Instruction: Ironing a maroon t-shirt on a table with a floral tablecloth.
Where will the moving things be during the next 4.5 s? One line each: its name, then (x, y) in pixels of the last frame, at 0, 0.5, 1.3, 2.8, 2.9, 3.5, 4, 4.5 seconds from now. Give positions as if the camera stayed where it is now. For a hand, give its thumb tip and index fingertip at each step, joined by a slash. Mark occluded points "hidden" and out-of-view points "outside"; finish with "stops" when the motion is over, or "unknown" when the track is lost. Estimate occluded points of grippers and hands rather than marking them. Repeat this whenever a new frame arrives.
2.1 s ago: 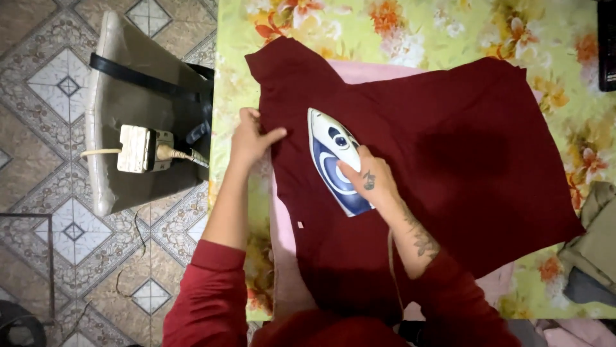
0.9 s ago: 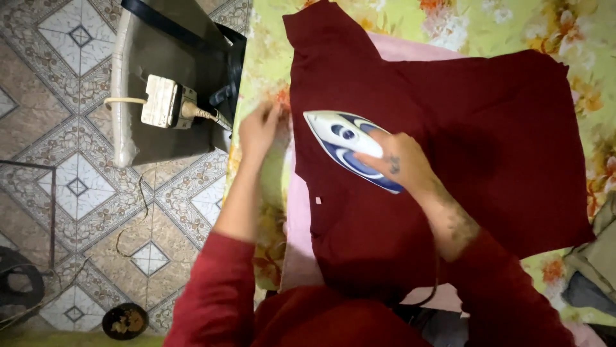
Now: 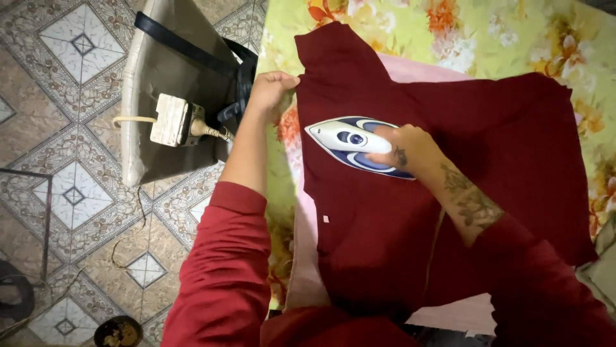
white and blue steam iron: (362, 145) (351, 138) (352, 159) (483, 263) (492, 285) (474, 283) (502, 280) (502, 280)
maroon t-shirt: (438, 173) (434, 171) (422, 193) (422, 193) (422, 193) (438, 222) (487, 231) (453, 108)
left hand: (299, 78)/(298, 81) (293, 75)/(292, 78) (304, 142)/(296, 138) (331, 262)/(311, 246) (329, 275)/(303, 257) (309, 294)/(285, 287) (398, 298)/(402, 275) (308, 80)/(310, 75)
right hand: (366, 155)/(376, 141) (356, 149)/(364, 130) (368, 181)/(376, 167) (534, 346)/(544, 331) outside outside outside/(481, 343) (575, 202)/(569, 184)

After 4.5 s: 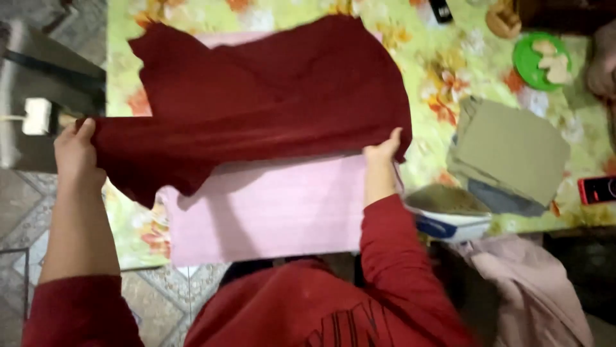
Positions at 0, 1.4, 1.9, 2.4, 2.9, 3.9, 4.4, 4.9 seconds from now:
maroon t-shirt: (265, 101) (240, 171) (249, 159) (253, 164) (246, 157) (227, 122) (230, 109) (232, 106)
left hand: (85, 122)/(91, 119) (223, 196)/(222, 182) (357, 208)/(370, 205) (359, 172)/(361, 166) (336, 262)/(346, 240) (189, 26)/(185, 17) (153, 10)/(146, 4) outside
right hand: (401, 125)/(390, 115) (369, 231)/(382, 236) (372, 244)/(378, 251) (369, 250)/(379, 255) (402, 248)/(420, 262) (312, 32)/(323, 47) (336, 23)/(338, 25) (339, 9)/(338, 17)

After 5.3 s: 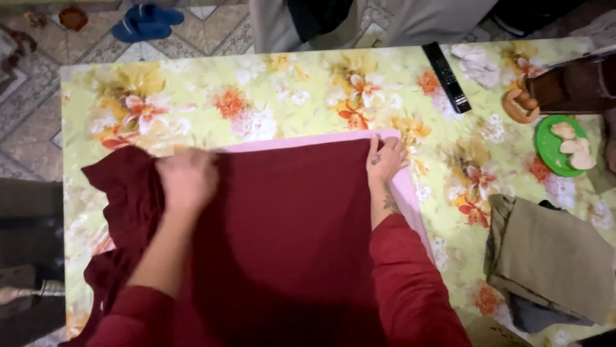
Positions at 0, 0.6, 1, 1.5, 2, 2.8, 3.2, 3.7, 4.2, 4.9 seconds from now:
white and blue steam iron: (491, 334) (491, 334) (491, 334) (491, 334) (491, 334) outside outside outside outside outside
maroon t-shirt: (260, 265) (264, 274) (252, 298) stops
left hand: (205, 165)/(200, 153) (255, 160)/(254, 151) (304, 207)/(293, 178) (352, 242)/(349, 212) outside outside outside outside outside outside
right hand: (375, 134)/(386, 142) (365, 155)/(382, 152) (345, 176)/(366, 156) (359, 304)/(381, 287) outside outside outside outside outside outside

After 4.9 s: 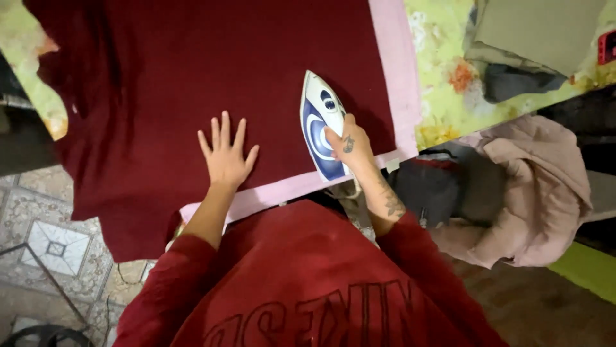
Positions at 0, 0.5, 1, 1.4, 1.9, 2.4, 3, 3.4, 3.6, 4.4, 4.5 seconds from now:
white and blue steam iron: (325, 125) (374, 134) (415, 144) (460, 136) (390, 124) (393, 124) (406, 138) (290, 138) (286, 135) (257, 121) (250, 108)
left hand: (256, 146)/(243, 120) (275, 155)/(264, 128) (304, 186)/(306, 152) (387, 188)/(401, 157) (357, 191)/(350, 185) (275, 179)/(283, 172) (207, 191)/(212, 187) (196, 189)/(200, 188) (192, 190)/(192, 185) (133, 97)/(130, 87) (106, 59)/(104, 53)
right hand: (328, 129)/(340, 131) (380, 136)/(392, 139) (423, 154)/(432, 151) (467, 149)/(480, 143) (411, 142)/(402, 123) (416, 137)/(403, 120) (425, 154)/(414, 136) (305, 151)/(295, 135) (302, 147)/(286, 132) (257, 125)/(261, 112) (247, 113)/(259, 105)

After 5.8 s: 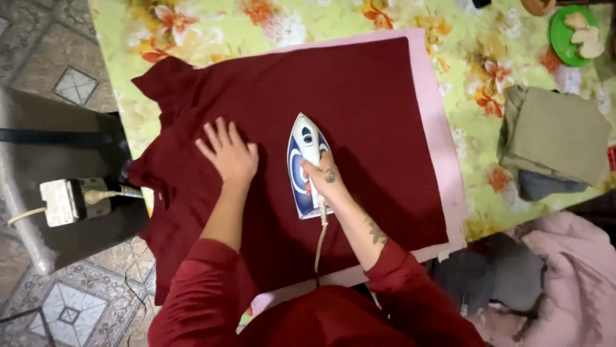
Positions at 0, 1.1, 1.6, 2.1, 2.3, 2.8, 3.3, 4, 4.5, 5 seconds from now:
white and blue steam iron: (310, 166) (373, 164) (390, 155) (416, 158) (413, 141) (422, 153) (426, 135) (442, 177) (454, 209) (464, 242)
left hand: (251, 146)/(240, 123) (312, 133)/(310, 114) (308, 135)/(306, 115) (334, 124)/(341, 105) (357, 113)/(359, 98) (400, 93)/(404, 85) (395, 84)/(402, 75) (378, 137)/(379, 118) (385, 201)/(391, 183) (391, 284)/(403, 275)
right hand: (304, 162)/(311, 164) (361, 165)/(366, 167) (375, 154)/(379, 157) (400, 159)/(402, 162) (398, 147)/(401, 149) (409, 165)/(403, 164) (413, 142)/(410, 144) (425, 180)/(422, 185) (438, 209)/(435, 212) (448, 238)/(447, 238)

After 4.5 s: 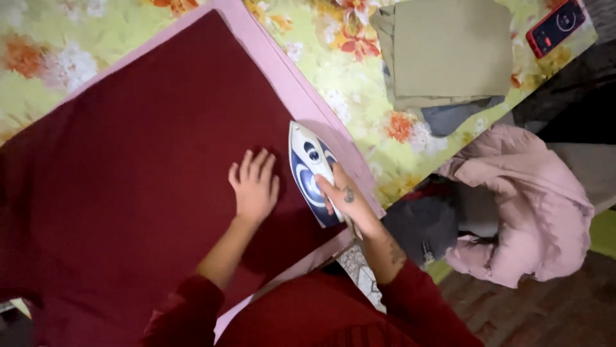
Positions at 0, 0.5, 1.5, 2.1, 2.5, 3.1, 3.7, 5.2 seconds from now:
white and blue steam iron: (317, 173) (341, 196) (296, 254) (375, 231) (436, 204) (407, 168) (401, 153) (401, 153)
maroon t-shirt: (144, 188) (144, 188) (144, 188) (144, 188) (210, 218) (206, 264) (184, 269) (201, 260)
left hand: (276, 177)/(274, 157) (309, 262)/(317, 249) (228, 314)/(210, 291) (301, 293)/(299, 273) (362, 264)/(358, 249) (354, 336)/(352, 327) (357, 324)/(364, 314) outside
right hand: (317, 174)/(323, 176) (345, 200)/(350, 198) (299, 259)/(307, 258) (379, 235)/(385, 231) (438, 232)/(441, 208) (456, 162)/(441, 156) (351, 276)/(338, 269) (362, 269)/(369, 271)

